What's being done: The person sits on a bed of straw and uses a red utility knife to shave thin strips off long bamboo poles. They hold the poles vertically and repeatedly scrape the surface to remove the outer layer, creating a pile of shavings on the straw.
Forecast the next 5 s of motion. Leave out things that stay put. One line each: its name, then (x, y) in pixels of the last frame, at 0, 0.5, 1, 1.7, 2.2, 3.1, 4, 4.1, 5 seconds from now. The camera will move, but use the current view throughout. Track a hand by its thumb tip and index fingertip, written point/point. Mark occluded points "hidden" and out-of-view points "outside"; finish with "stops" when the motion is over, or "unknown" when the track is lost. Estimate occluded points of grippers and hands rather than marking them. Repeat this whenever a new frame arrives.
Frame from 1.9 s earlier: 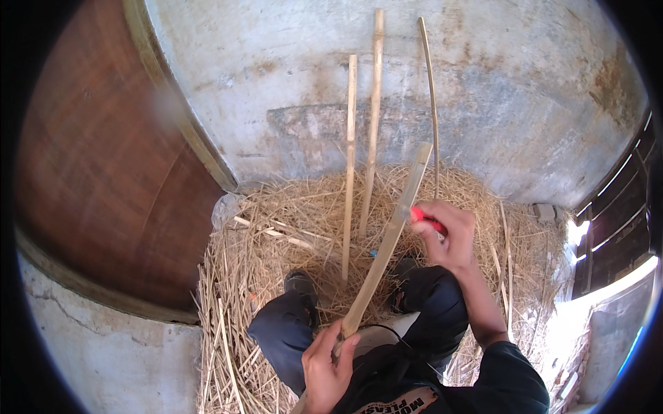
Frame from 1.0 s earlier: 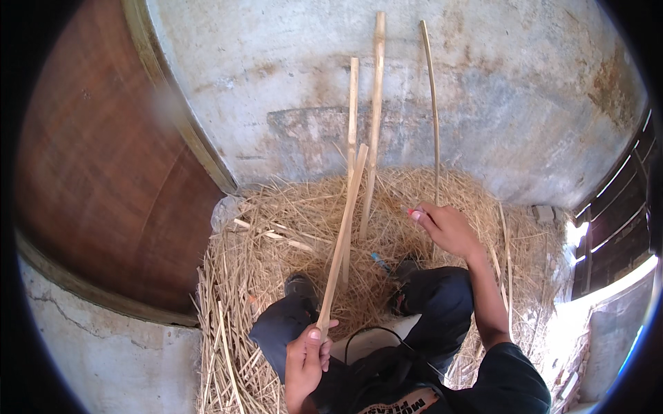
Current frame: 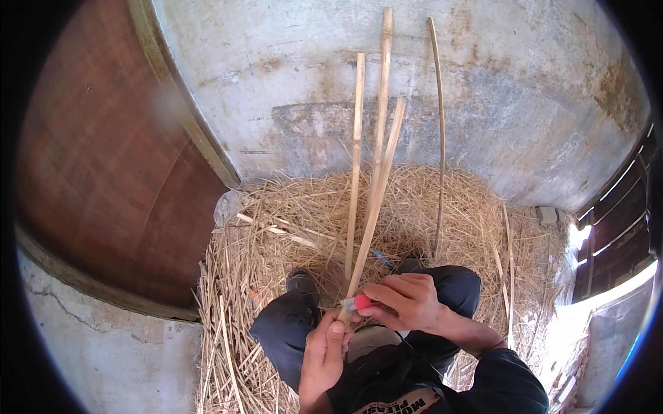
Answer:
flat bamboo strip: (371, 228) (369, 229) (375, 238) (354, 262) (382, 254) (376, 227) (375, 228) (385, 236) (384, 265)
red utility knife: (364, 301) (363, 303) (377, 275) (443, 157) (422, 222) (374, 298) (373, 294) (401, 253) (422, 238)
left hand: (337, 321)/(355, 318) (341, 321)/(351, 319) (341, 329)/(352, 329) (325, 349)/(344, 359) (337, 323)/(368, 336) (347, 324)/(352, 329) (352, 326)/(349, 330) (356, 333)/(352, 334) (349, 315)/(371, 308)
right hand: (360, 313)/(364, 288) (358, 312)/(363, 289) (367, 291)/(373, 271) (442, 160)/(442, 159) (389, 236)/(379, 224) (371, 311)/(373, 286) (373, 295)/(380, 275) (392, 264)/(400, 247) (391, 256)/(390, 244)

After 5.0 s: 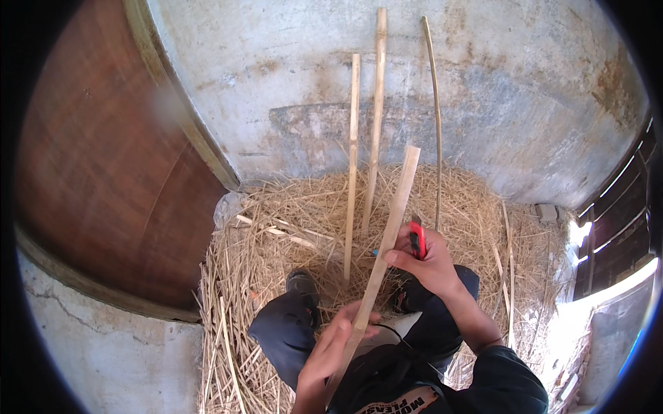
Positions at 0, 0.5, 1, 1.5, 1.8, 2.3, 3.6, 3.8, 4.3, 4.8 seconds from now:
flat bamboo strip: (380, 265) (382, 265) (375, 259) (373, 254) (372, 254) (367, 255) (355, 288) (370, 280) (373, 276) (367, 231)
red utility knife: (417, 237) (421, 241) (392, 285) (374, 304) (374, 304) (371, 305) (425, 181) (414, 219) (424, 208) (378, 278)
left hand: (346, 314)/(368, 308) (352, 310)/(383, 315) (359, 318)/(372, 304) (363, 317)/(365, 302) (362, 316)/(364, 302) (359, 318)/(356, 304) (339, 342)/(354, 338) (343, 327)/(369, 332) (350, 343)/(363, 342) (346, 324)/(348, 321)
right hand: (386, 255)/(385, 243) (390, 263)/(388, 249) (383, 298)/(385, 272) (371, 315)/(373, 288) (370, 315)/(373, 287) (367, 314)/(372, 288) (420, 184)/(416, 178) (394, 227)/(380, 222) (396, 218)/(389, 217) (373, 290)/(378, 266)

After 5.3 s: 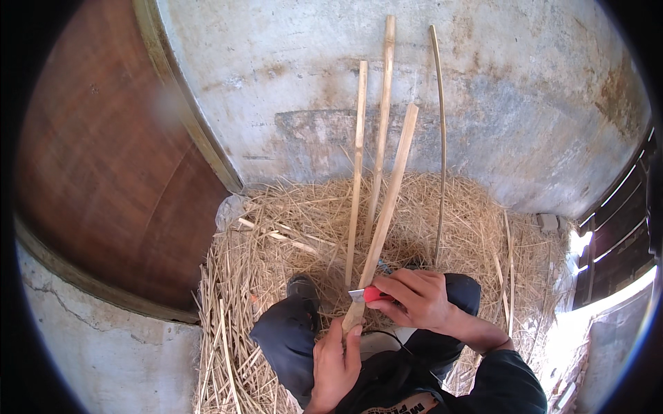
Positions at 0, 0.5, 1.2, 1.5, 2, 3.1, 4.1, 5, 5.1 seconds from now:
flat bamboo strip: (380, 234) (378, 239) (351, 275) (328, 258) (379, 249) (365, 224) (369, 239) (373, 278) (375, 273)
red utility knife: (373, 294) (374, 287) (438, 133) (423, 200) (415, 229) (369, 293) (383, 263) (437, 197) (427, 209)
left hand: (359, 329)/(354, 323) (357, 332)/(350, 332) (336, 363)/(338, 359) (320, 340)/(333, 345) (352, 333)/(363, 338) (356, 320)/(342, 321) (354, 331)/(343, 334) (347, 354)/(350, 362) (347, 350)/(351, 361)
right hand: (370, 304)/(376, 281) (370, 296)/(378, 276) (431, 136)/(432, 140) (401, 203)/(398, 192) (381, 250)/(369, 230) (365, 302)/(364, 277) (373, 276)/(380, 253) (421, 198)/(406, 198) (406, 214)/(391, 213)

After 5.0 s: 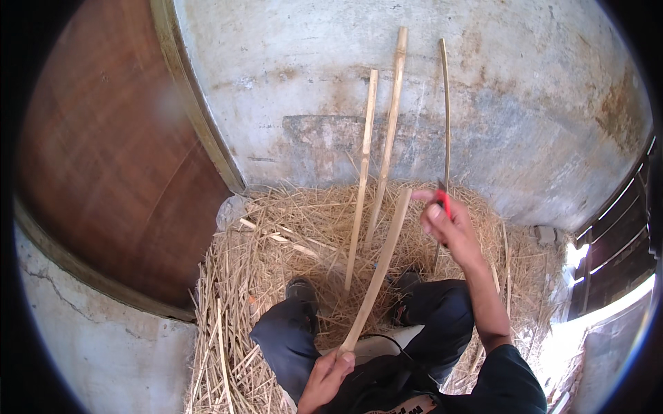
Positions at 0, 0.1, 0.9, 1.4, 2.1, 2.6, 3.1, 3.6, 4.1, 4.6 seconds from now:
flat bamboo strip: (377, 282) (381, 275) (370, 261) (374, 256) (362, 264) (347, 289) (368, 261) (371, 256) (366, 264) (363, 270)
red utility knife: (443, 203) (434, 214) (397, 279) (376, 297) (376, 280) (447, 198) (370, 311) (371, 310) (369, 305) (371, 300)
left hand: (349, 355)/(351, 364) (349, 351)/(352, 362) (356, 319)/(358, 305) (358, 317)/(354, 303) (345, 332)/(345, 316) (336, 346)/(339, 335) (355, 325)/(349, 308) (357, 325)/(348, 308) (351, 328)/(344, 313) (350, 335)/(342, 320)
right hand: (429, 203)/(414, 203) (415, 218)/(399, 217) (389, 287)/(391, 267) (375, 308)/(378, 284) (373, 289)/(378, 268) (434, 199)/(435, 192) (367, 321)/(373, 299) (367, 320)/(373, 298) (366, 316)/(372, 296) (367, 309)/(374, 287)

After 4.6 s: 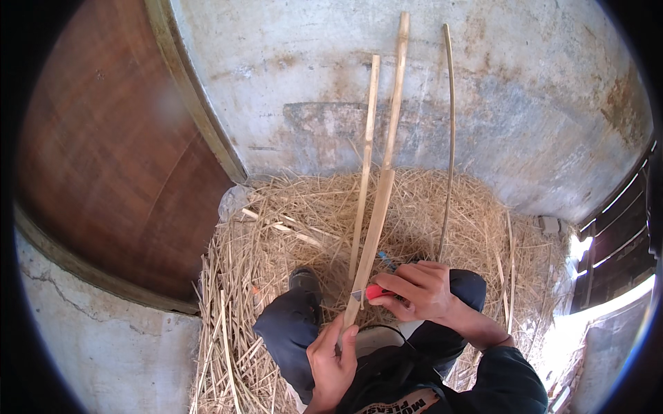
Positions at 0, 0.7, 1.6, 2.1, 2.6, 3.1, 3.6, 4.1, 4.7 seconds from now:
flat bamboo strip: (367, 261) (371, 308) (381, 294) (374, 276) (372, 267) (364, 266) (340, 297) (362, 283) (371, 283)
red utility knife: (375, 292) (466, 156) (432, 224) (427, 229) (380, 283) (375, 279) (430, 169) (400, 208) (415, 202)
left hand: (353, 327)/(346, 312) (352, 356)/(350, 347) (352, 325)/(377, 337) (361, 315)/(373, 316) (364, 313)/(360, 315) (360, 315)/(351, 319) (337, 337)/(339, 338) (353, 311)/(359, 329) (357, 335)/(363, 322)
right hand: (372, 301)/(379, 279) (453, 155)/(453, 154) (405, 241)/(397, 226) (405, 244)/(410, 224) (379, 294)/(386, 270) (375, 285)/(383, 266) (421, 169)/(421, 168) (376, 221)/(359, 221) (393, 206)/(377, 211)

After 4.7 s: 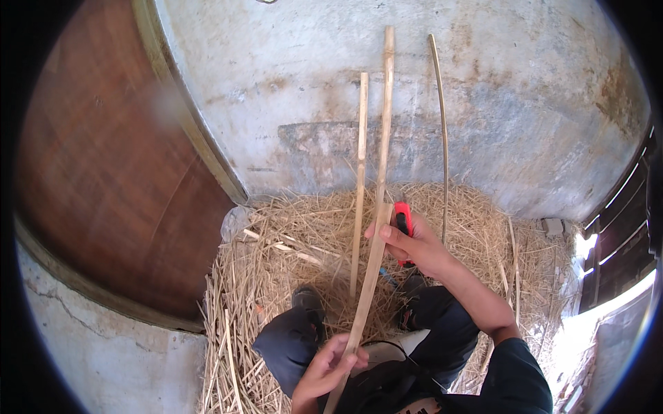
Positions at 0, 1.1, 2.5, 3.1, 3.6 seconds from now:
flat bamboo strip: (364, 302) (339, 281) (336, 282) (346, 317) (353, 304)
red utility knife: (403, 221) (354, 301) (347, 305) (430, 176) (387, 239)
left hand: (353, 352)/(360, 339) (336, 323)/(342, 308) (333, 320)/(334, 310) (338, 357)/(343, 343) (336, 327)/(367, 333)
right hand: (380, 227)/(366, 232) (355, 311)/(358, 290) (348, 314)/(355, 295) (413, 179)/(415, 174) (364, 251)/(350, 245)

